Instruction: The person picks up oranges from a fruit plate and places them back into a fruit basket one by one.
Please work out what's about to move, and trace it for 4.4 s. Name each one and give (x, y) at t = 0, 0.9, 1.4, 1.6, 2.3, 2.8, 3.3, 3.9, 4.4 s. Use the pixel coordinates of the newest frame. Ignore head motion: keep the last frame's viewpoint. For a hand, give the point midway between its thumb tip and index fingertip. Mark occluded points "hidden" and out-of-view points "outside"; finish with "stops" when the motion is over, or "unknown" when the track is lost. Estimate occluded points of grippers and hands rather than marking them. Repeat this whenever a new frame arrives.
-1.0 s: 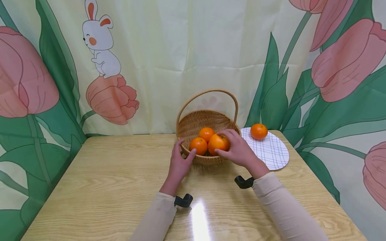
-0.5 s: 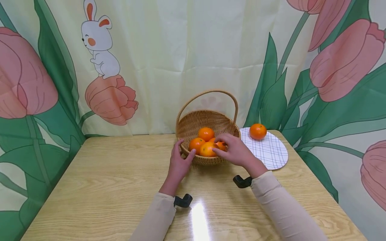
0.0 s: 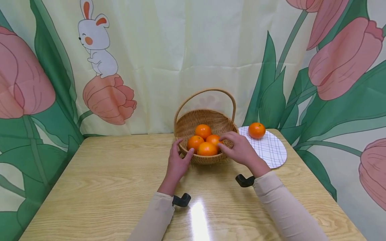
right hand: (221, 144) (245, 127) (249, 124) (251, 125) (252, 125) (254, 125) stops

